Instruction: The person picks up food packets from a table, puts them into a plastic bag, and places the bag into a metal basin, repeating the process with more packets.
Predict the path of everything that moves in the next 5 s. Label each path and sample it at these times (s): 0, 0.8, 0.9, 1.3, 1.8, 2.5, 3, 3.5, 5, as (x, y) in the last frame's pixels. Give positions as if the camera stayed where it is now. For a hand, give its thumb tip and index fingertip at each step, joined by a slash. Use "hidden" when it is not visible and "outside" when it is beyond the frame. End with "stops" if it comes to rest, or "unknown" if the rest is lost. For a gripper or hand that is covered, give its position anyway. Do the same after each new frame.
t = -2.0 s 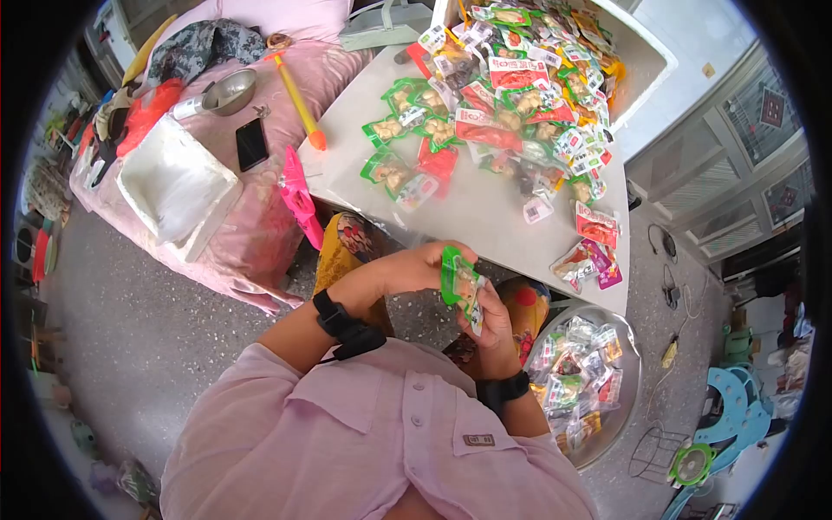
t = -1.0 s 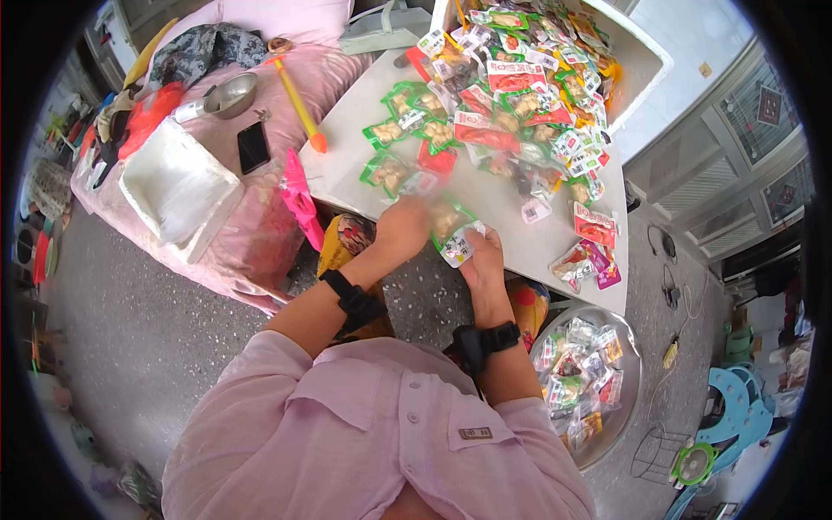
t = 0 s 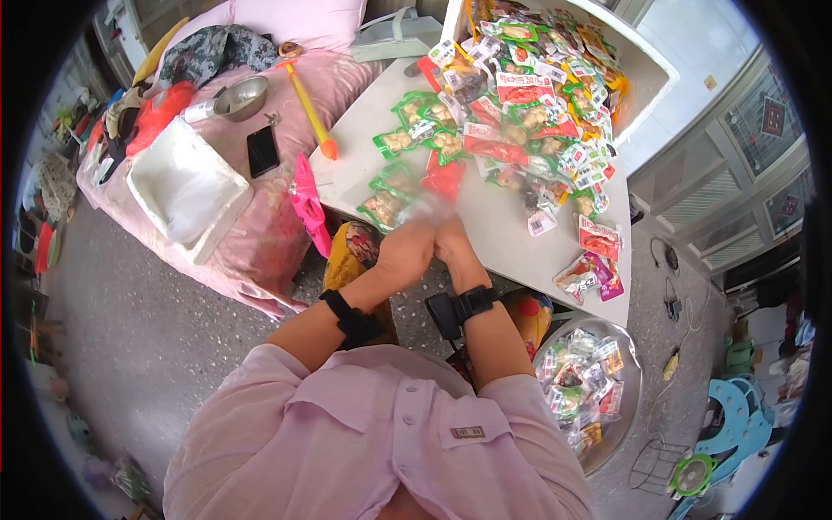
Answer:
green snack packet: (503, 174) (503, 174) (503, 174) (503, 174) (506, 174) (484, 220) (456, 233) (454, 240) (407, 202)
right hand: (423, 208)/(420, 200) (497, 219)/(497, 214) (499, 222)/(499, 217) (515, 206)/(518, 197) (519, 195)/(521, 191) (496, 240)/(499, 232) (462, 270)/(468, 252) (459, 265)/(471, 247) (437, 210)/(431, 198)

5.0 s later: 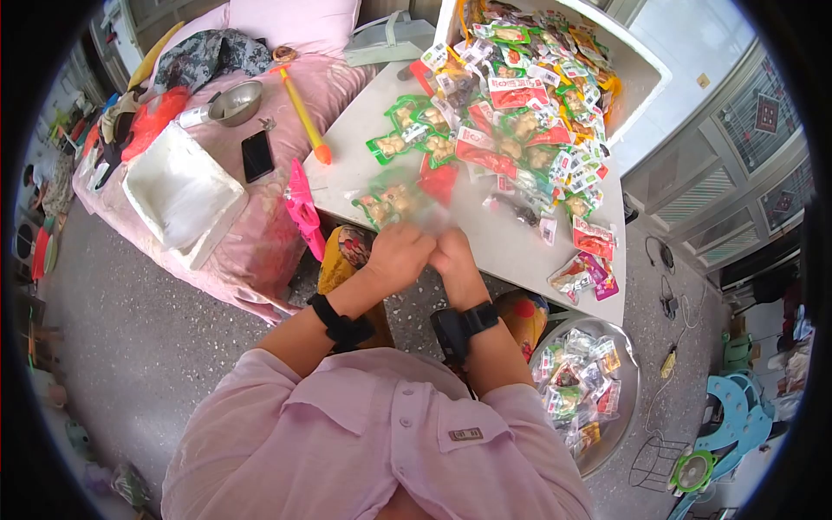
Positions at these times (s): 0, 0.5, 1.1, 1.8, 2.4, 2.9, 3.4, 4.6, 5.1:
clear plastic zip bag: (397, 204) (393, 201) (395, 197) (399, 206) (396, 212) (439, 307) (564, 352) (606, 378) (595, 366)
left hand: (425, 249)/(426, 246) (420, 247)/(421, 240) (417, 242)/(418, 238) (408, 250)/(406, 236) (367, 177)/(365, 175) (438, 286)/(437, 282) (439, 292)/(441, 289) (404, 305)/(402, 302) (407, 306)/(407, 302)
right hand: (430, 213)/(425, 201) (418, 216)/(407, 212) (418, 213)/(407, 203) (438, 217)/(441, 206) (460, 193)/(457, 193) (462, 316)/(472, 303) (557, 352)/(559, 349) (602, 385)/(601, 385) (539, 348)/(539, 348)

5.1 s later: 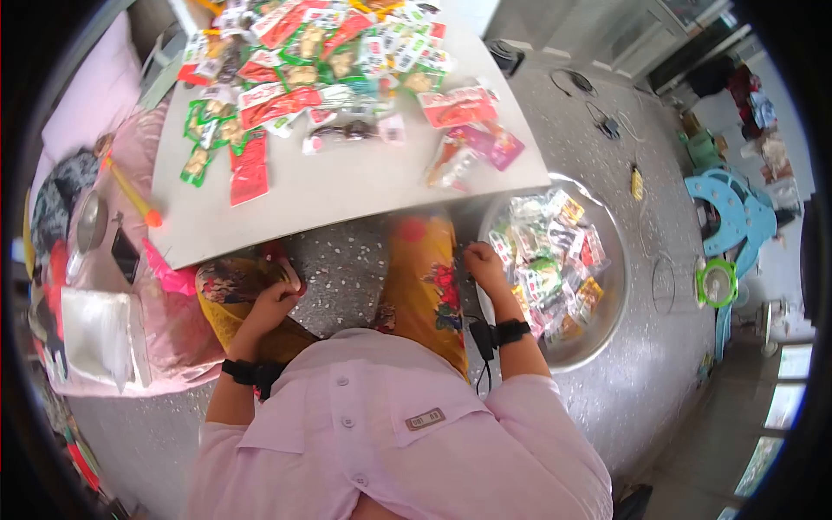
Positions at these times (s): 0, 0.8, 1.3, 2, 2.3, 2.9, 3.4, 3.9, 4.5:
clear plastic zip bag: hidden hidden hidden (95, 327) (94, 330) (94, 312) (214, 286) (227, 295) (231, 298)
left hand: (296, 300)/(295, 296) (275, 335)/(285, 333) (128, 307)/(127, 303) (104, 341)/(104, 343) (107, 343)/(106, 348) (107, 323)/(111, 322) (245, 284)/(250, 288) (259, 286)/(266, 285) (265, 291)/(272, 294)
right hand: (467, 253)/(468, 252) (298, 372)/(276, 356) (365, 249)/(358, 242) (413, 240)/(410, 235) (411, 241)/(409, 236) (394, 242)/(392, 237) (258, 285)/(254, 281) (271, 277)/(266, 277) (277, 282)/(270, 281)

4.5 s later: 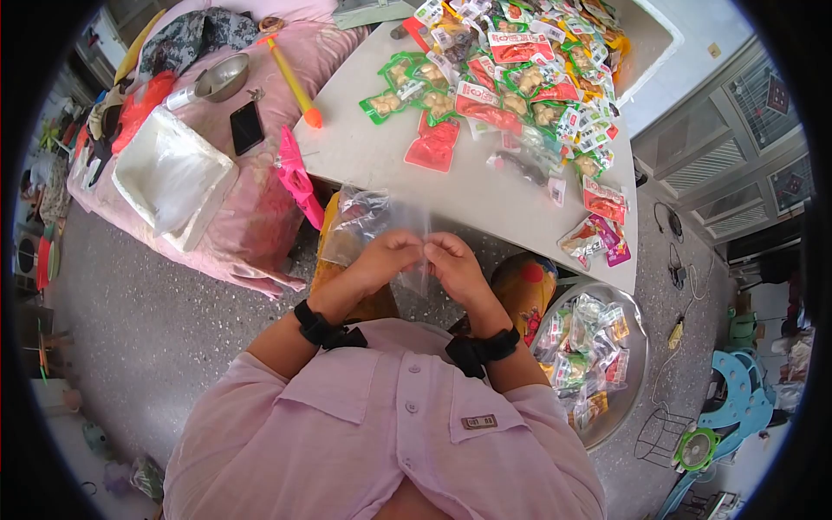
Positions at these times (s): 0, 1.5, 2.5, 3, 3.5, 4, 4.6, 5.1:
clear plastic zip bag: (377, 234) (370, 138) (383, 159) (403, 160) (402, 154) (391, 155) stops
red snack packet: (433, 142) (434, 139) (487, 195) (480, 188) (414, 162) (404, 157) stops
red snack packet: (487, 108) (487, 108) (487, 108) (487, 108) (487, 108) (477, 101) (521, 125) (492, 199)
left hand: (421, 249)/(422, 255) (385, 172)/(384, 167) (430, 186)/(428, 184) (454, 201)/(452, 196) (443, 195)/(442, 190) (426, 192)/(425, 187) stops
right hand: (430, 248)/(420, 244) (429, 166)/(432, 157) (521, 212)/(515, 208) (509, 203)/(503, 198) (449, 181)/(446, 184) (471, 111)/(474, 96) (537, 125)/(538, 118) (513, 204)/(513, 197)

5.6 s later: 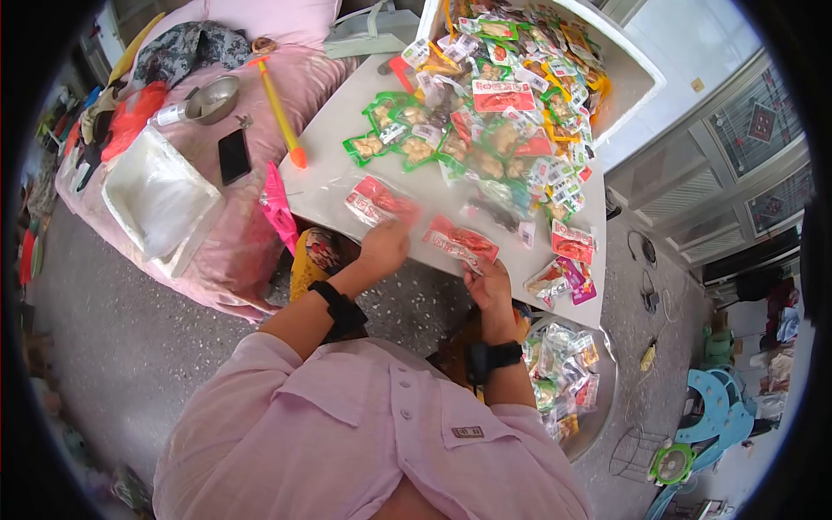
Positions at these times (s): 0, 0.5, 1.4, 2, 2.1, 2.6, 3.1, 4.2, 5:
clear plastic zip bag: (372, 205) (378, 211) (383, 219) (387, 206) (387, 204) (388, 204) (387, 208) (384, 222) (387, 230)
red snack packet: (460, 244) (448, 248) (386, 218) hidden hidden hidden hidden hidden hidden
red snack packet: (532, 146) (532, 146) (532, 146) (532, 146) (532, 146) (534, 143) (557, 140) (458, 278) (456, 278)
left hand: (404, 237)/(403, 233) (424, 240)/(425, 231) (417, 250)/(420, 243) (414, 242)/(421, 229) (414, 243)/(421, 230) (416, 245)/(420, 233) (415, 243)/(421, 231) (451, 278)/(452, 268) (392, 239)/(392, 209)
right hand: (481, 256)/(479, 249) (461, 260)/(459, 249) (442, 247)/(438, 249) (555, 159)/(556, 157) (550, 151)/(552, 147) (542, 142)/(550, 137) (567, 147)/(565, 145) (479, 294)/(481, 278) (480, 284)/(476, 271)

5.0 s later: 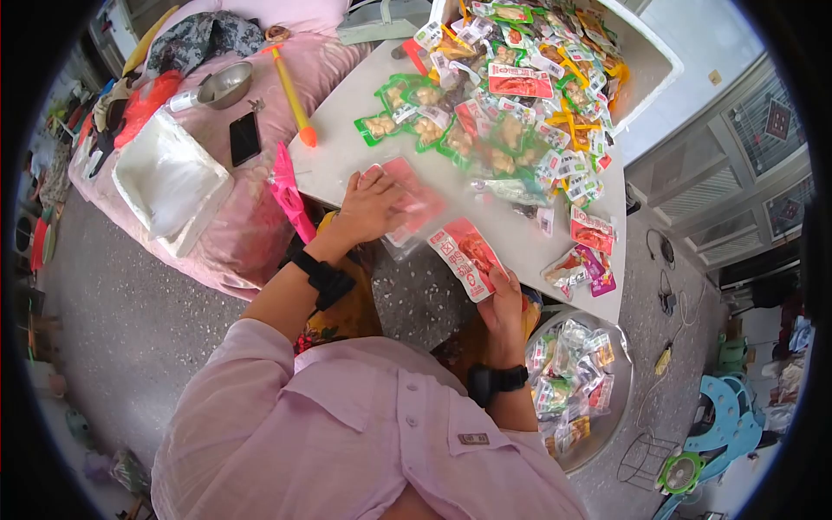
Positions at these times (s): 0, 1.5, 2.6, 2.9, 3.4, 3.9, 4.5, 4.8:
clear plastic zip bag: (397, 208) (384, 195) (392, 203) (391, 204) (398, 206) (415, 294) (535, 363) (594, 381)
red snack packet: (468, 259) (422, 230) (391, 202) (390, 204) hidden hidden hidden hidden
left hand: (401, 219)/(402, 187) (420, 232)/(419, 214) (377, 260)/(382, 238) (374, 265)/(378, 248) (359, 220)/(361, 215) (411, 250)/(403, 242) (417, 296)/(422, 286) (389, 302)/(389, 297)
right hand: (494, 268)/(490, 255) (432, 235)/(428, 234) (438, 242)/(450, 216) (438, 241)/(434, 225) (447, 230)/(447, 225) (462, 293)/(483, 232) (544, 370)/(544, 365) (602, 390)/(601, 391)

